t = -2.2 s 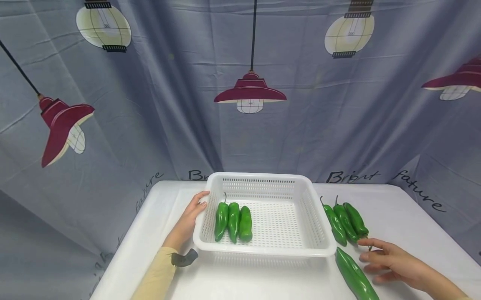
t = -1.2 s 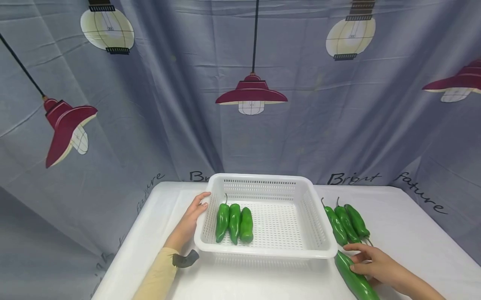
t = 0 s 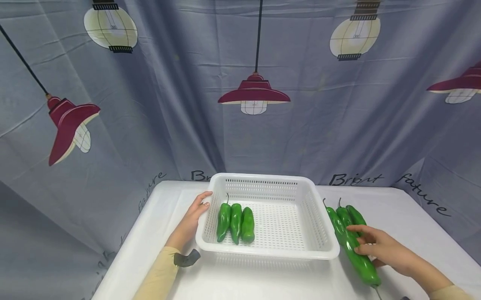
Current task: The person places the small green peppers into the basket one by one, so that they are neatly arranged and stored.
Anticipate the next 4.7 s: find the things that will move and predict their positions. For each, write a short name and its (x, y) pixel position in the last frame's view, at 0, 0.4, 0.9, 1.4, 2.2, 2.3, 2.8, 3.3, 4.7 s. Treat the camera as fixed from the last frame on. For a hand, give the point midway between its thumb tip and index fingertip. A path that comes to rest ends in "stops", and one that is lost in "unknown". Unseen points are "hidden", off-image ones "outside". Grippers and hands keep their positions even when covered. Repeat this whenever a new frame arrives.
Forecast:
small green pepper: (360, 259) (355, 224) (325, 207) (293, 199) (270, 207) (268, 209) (265, 219) (262, 222) (260, 224)
right hand: (358, 239) (356, 208) (326, 191) (296, 184) (272, 194) (270, 195) (266, 206) (263, 211) (273, 203)

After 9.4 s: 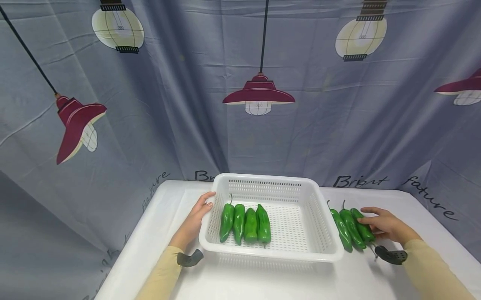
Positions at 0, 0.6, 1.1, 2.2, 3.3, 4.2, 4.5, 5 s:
small green pepper: (362, 225) (363, 226) (353, 214) (352, 211) (347, 198) (297, 195) (288, 201) (279, 210)
right hand: (367, 216) (370, 214) (374, 209) (360, 208) (356, 192) (303, 189) (294, 195) (284, 205)

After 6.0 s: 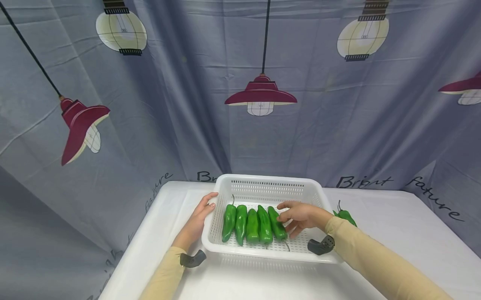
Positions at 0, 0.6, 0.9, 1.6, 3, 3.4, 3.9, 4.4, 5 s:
small green pepper: (346, 217) (346, 217) (346, 217) (346, 217) (346, 217) (355, 233) (353, 232) (354, 221) (339, 201)
right hand: (283, 217) (290, 204) (318, 188) (370, 203) (357, 221) (356, 223) (355, 222) (359, 212) (344, 192)

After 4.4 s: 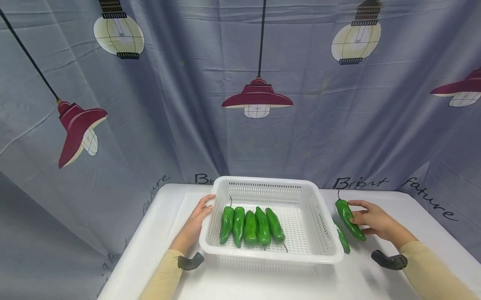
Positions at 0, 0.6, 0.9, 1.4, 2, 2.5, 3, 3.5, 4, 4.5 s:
small green pepper: (349, 220) (334, 200) (313, 200) (289, 211) (288, 221) (285, 225) stops
right hand: (355, 212) (341, 193) (320, 192) (296, 202) (293, 214) (292, 216) (293, 213) (328, 184) (368, 197) (369, 207)

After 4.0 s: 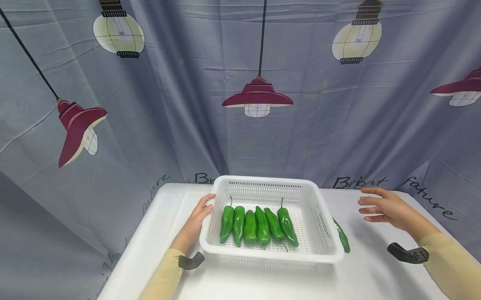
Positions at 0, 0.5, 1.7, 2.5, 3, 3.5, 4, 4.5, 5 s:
small green pepper: (342, 236) (342, 236) (343, 238) (343, 239) (341, 220) (339, 202) (318, 199) (309, 204) (301, 212)
right hand: (368, 196) (369, 206) (338, 216) (333, 219) (344, 207) (343, 189) (320, 186) (311, 191) (304, 198)

